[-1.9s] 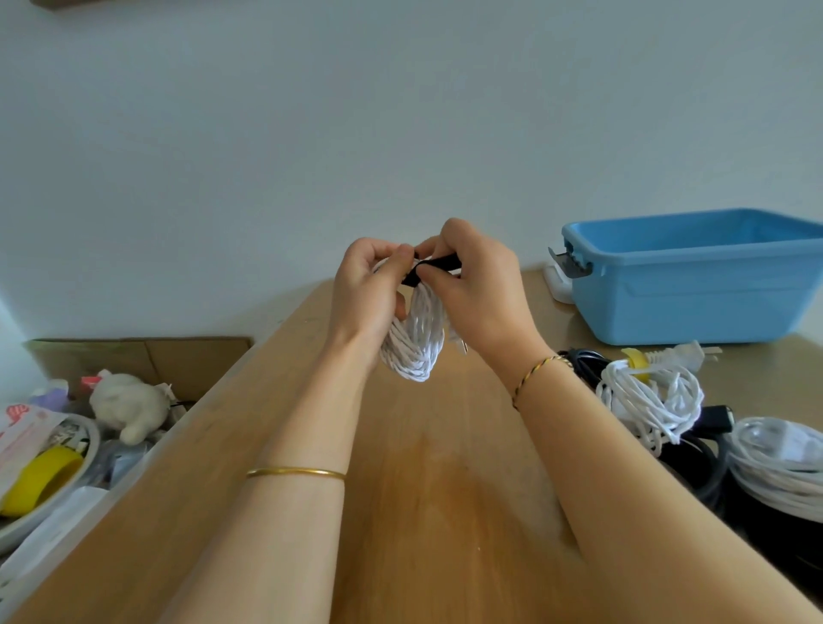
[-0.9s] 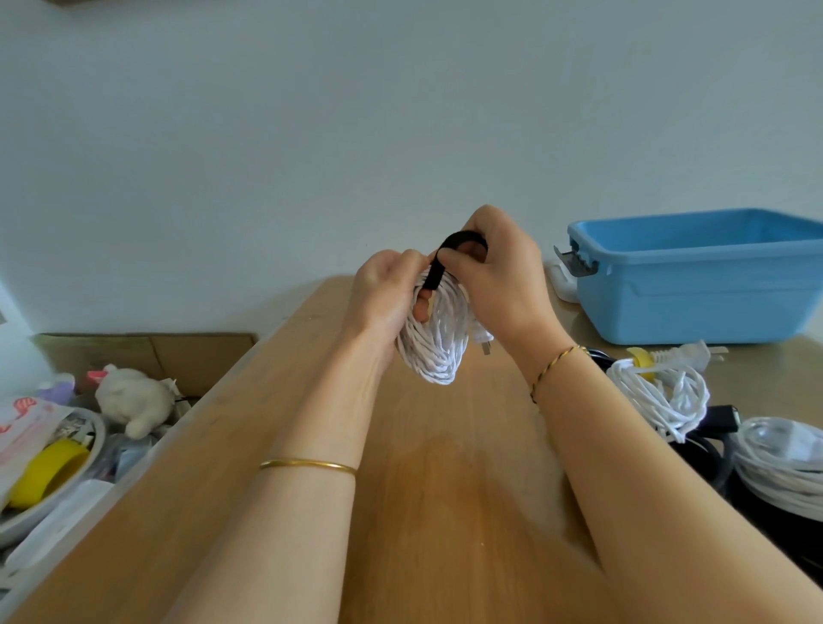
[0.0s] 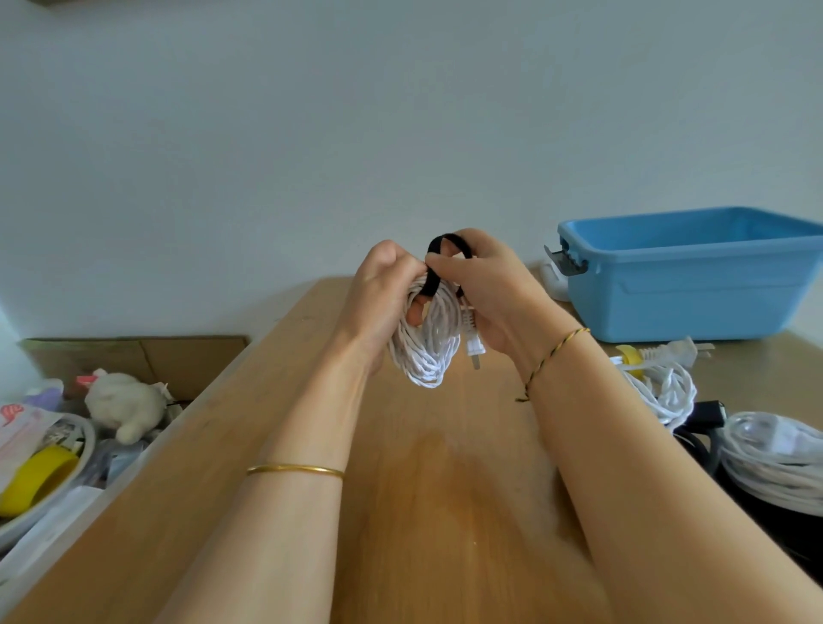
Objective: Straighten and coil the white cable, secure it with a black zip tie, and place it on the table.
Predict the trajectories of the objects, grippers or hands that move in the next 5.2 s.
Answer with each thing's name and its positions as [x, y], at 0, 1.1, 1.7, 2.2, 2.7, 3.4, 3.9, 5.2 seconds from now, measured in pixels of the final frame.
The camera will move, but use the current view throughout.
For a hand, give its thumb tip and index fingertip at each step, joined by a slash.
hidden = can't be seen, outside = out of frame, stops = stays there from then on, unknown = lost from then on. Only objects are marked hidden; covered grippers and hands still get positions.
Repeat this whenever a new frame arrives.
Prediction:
thin white cable coil with black tie: [426, 333] [450, 324] [455, 321] [433, 309] [417, 301] [399, 286] [406, 295] [420, 293]
black cable tie strap: [438, 255] [466, 278] [472, 275] [433, 255] [411, 260] [395, 250] [400, 260] [417, 266]
left hand: [423, 263]/[414, 270] [458, 279]/[446, 268] [467, 274]/[457, 268] [430, 262]/[431, 274] [419, 257]/[411, 274] [392, 243]/[372, 242] [399, 254]/[383, 257] [411, 247]/[401, 260]
right hand: [427, 263]/[440, 259] [463, 268]/[466, 263] [469, 259]/[482, 252] [453, 247]/[442, 232] [429, 272]/[413, 269] [399, 269]/[405, 284] [413, 285]/[427, 306] [424, 269]/[443, 289]

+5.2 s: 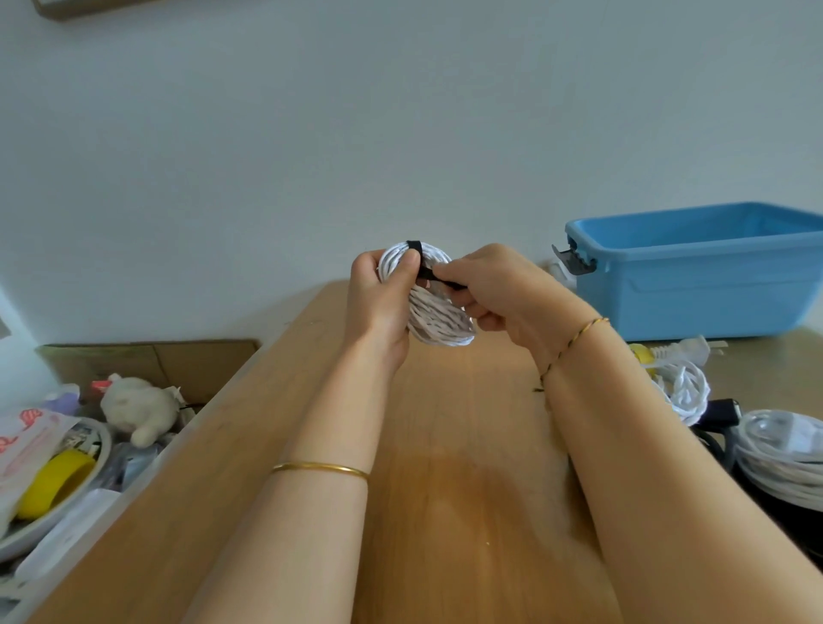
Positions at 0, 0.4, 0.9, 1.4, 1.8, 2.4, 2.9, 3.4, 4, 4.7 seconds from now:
thin white cable coil with black tie: [428, 295] [443, 302] [449, 306] [438, 302] [432, 310] [430, 309] [461, 306] [468, 311] [461, 306] [453, 298]
black cable tie strap: [426, 268] [443, 258] [446, 260] [438, 268] [429, 263] [437, 261] [467, 243] [479, 247] [475, 257] [457, 251]
left hand: [419, 249]/[409, 263] [426, 260]/[433, 253] [440, 253]/[446, 267] [422, 254]/[424, 258] [423, 275]/[417, 289] [416, 266]/[417, 280] [444, 255]/[455, 251] [469, 255]/[475, 254] [472, 262]/[457, 240] [452, 249]/[432, 232]
right hand: [432, 271]/[452, 291] [452, 240]/[461, 257] [454, 234]/[466, 256] [450, 288]/[444, 295] [426, 276]/[436, 296] [432, 281]/[424, 274] [471, 215]/[474, 222] [476, 215]/[480, 231] [476, 245]/[471, 247] [438, 232]/[446, 274]

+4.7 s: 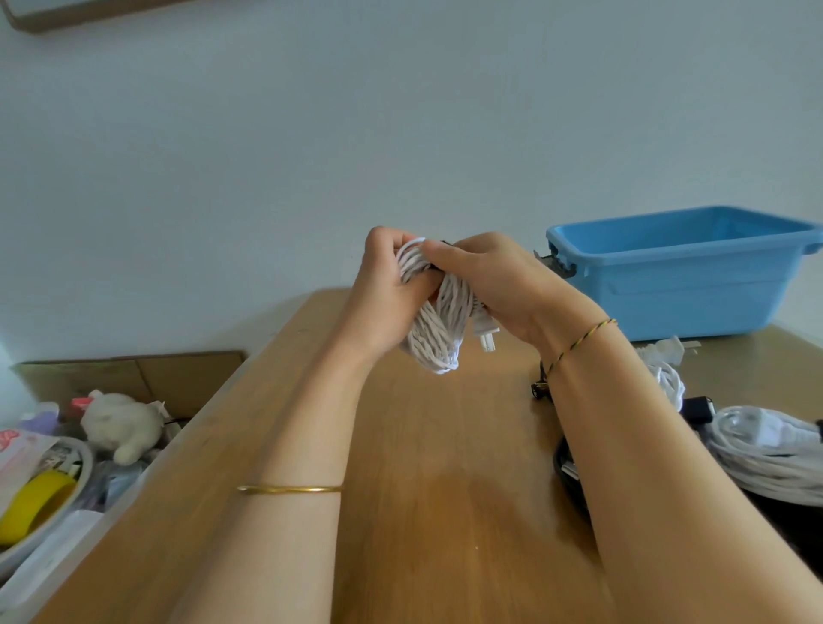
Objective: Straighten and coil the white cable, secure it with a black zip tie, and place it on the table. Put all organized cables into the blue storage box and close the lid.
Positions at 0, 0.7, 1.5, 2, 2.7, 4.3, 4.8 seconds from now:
thin white cable coil with black tie: [437, 306] [446, 310] [490, 245] [622, 202] [675, 206] [540, 261] [521, 292]
black cable tie strap: [440, 260] [442, 270] [496, 188] [636, 154] [708, 166] [550, 235] hidden
blue plastic storage box: [679, 273] [679, 273] [679, 273] [679, 273] [675, 270] [570, 298] [568, 298]
left hand: [435, 258]/[415, 242] [444, 282]/[427, 261] [460, 242]/[450, 169] [590, 188]/[591, 136] [606, 265]/[605, 256] [504, 226]/[495, 243] [465, 253]/[470, 240]
right hand: [421, 242]/[430, 282] [422, 250]/[441, 293] [487, 211]/[518, 219] [642, 177]/[635, 184] [696, 185]/[699, 188] [547, 250]/[563, 249] [534, 297]/[546, 307]

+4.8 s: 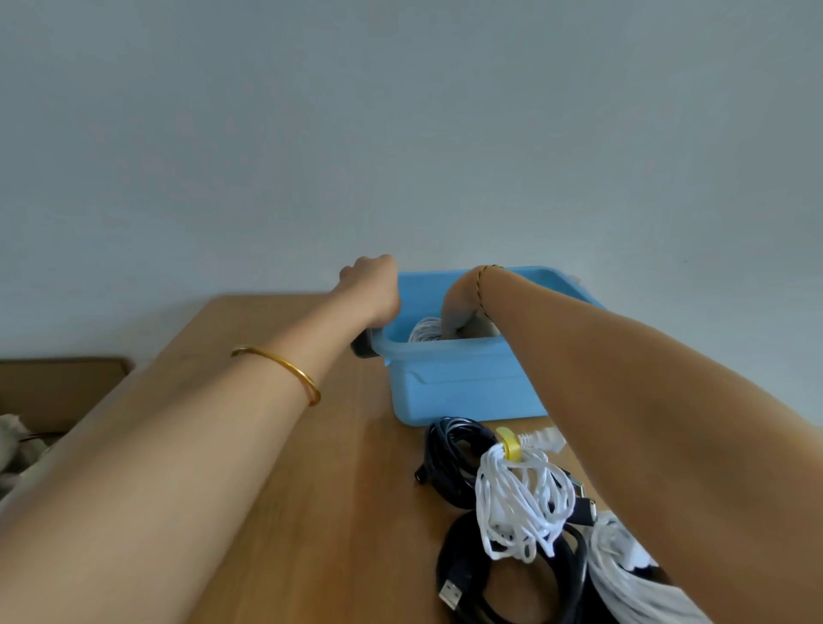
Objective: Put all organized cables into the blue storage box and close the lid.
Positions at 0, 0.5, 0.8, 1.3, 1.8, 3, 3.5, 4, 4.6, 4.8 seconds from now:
white cable coil with yellow tie: [522, 499] [522, 499] [522, 499] [520, 507] [511, 332] [524, 252] hidden hidden hidden hidden
small black cable coil: [458, 461] [458, 461] [458, 461] [453, 456] [455, 437] hidden hidden hidden hidden hidden
black USB cable coil: [509, 578] [509, 578] [509, 578] [509, 578] [509, 578] [509, 578] [509, 578] [503, 568] [492, 551] [494, 470]
thick white cable bundle with black strap: [637, 579] [637, 579] [637, 579] [637, 579] [637, 579] [637, 579] [637, 579] [637, 579] [698, 558] [677, 431]
left hand: [374, 291]/[382, 272] [480, 343]/[480, 354] [529, 448]/[499, 451] [452, 400]/[430, 409] [433, 415]/[433, 424] [476, 305]/[458, 317] [428, 262]/[449, 268] [513, 535]/[495, 495] [481, 506]/[474, 472] [469, 429]/[461, 396]
right hand: [445, 342]/[458, 349] [525, 299]/[511, 306] [549, 338]/[524, 352] [516, 460]/[500, 438] [549, 307]/[546, 293] [566, 257]/[568, 258] [473, 314]/[487, 327] [661, 521]/[628, 499] [647, 509]/[654, 491] [647, 404]/[648, 379]

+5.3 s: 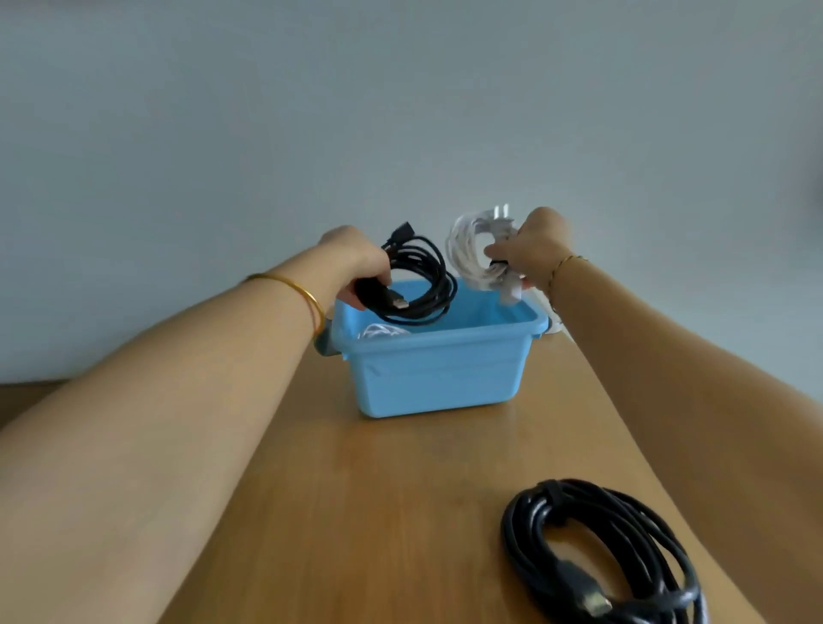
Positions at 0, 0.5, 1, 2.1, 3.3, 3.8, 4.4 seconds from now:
black USB cable coil: [408, 279] [408, 326] hidden hidden hidden hidden hidden
thick white cable bundle with black strap: [485, 252] [454, 320] hidden hidden hidden hidden hidden
thick black HDMI cable coil: [602, 562] [602, 562] [602, 562] [487, 482] [408, 305] [404, 320] [398, 317]
white cable coil with white tie: outside outside outside outside [477, 319] stops
left hand: [389, 284]/[375, 283] [390, 315]/[371, 319] [427, 271]/[427, 284] [453, 479]/[435, 450] [383, 287]/[362, 299] [418, 301]/[380, 293] [417, 240]/[429, 233]
right hand: [491, 252]/[508, 251] [472, 316]/[481, 334] [504, 281]/[486, 276] outside [492, 297]/[490, 297] [445, 296]/[440, 304] [536, 330]/[525, 333]

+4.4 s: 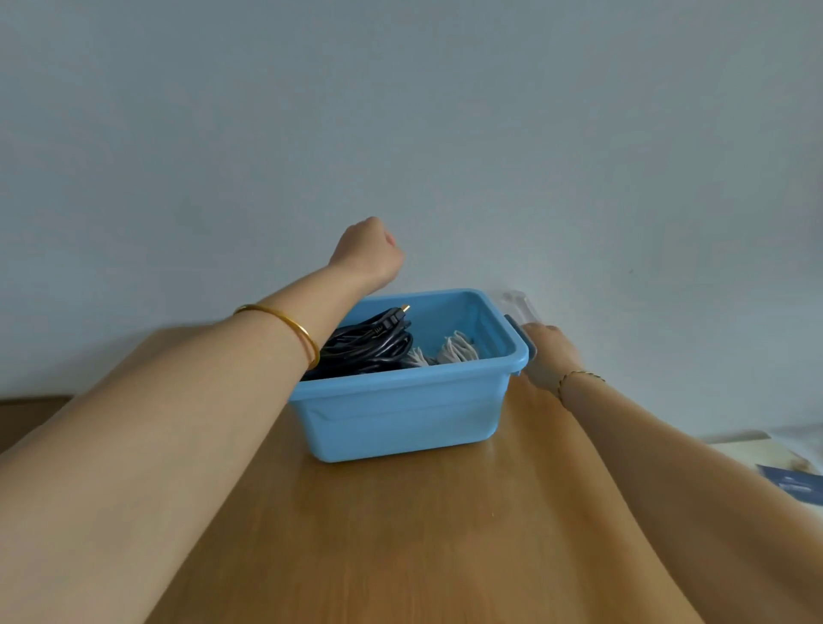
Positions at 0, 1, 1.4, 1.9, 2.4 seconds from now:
white box lid with gray handle: [519, 311] [488, 236] [397, 315] [410, 324] [409, 323]
left hand: [381, 255]/[392, 248] [305, 236]/[311, 253] [301, 315]/[306, 332] [299, 327]/[280, 326] [290, 326]/[265, 317]
right hand: [523, 351]/[510, 354] [547, 268]/[546, 261] [446, 342]/[441, 331] [505, 309]/[485, 289] [502, 314]/[528, 276]

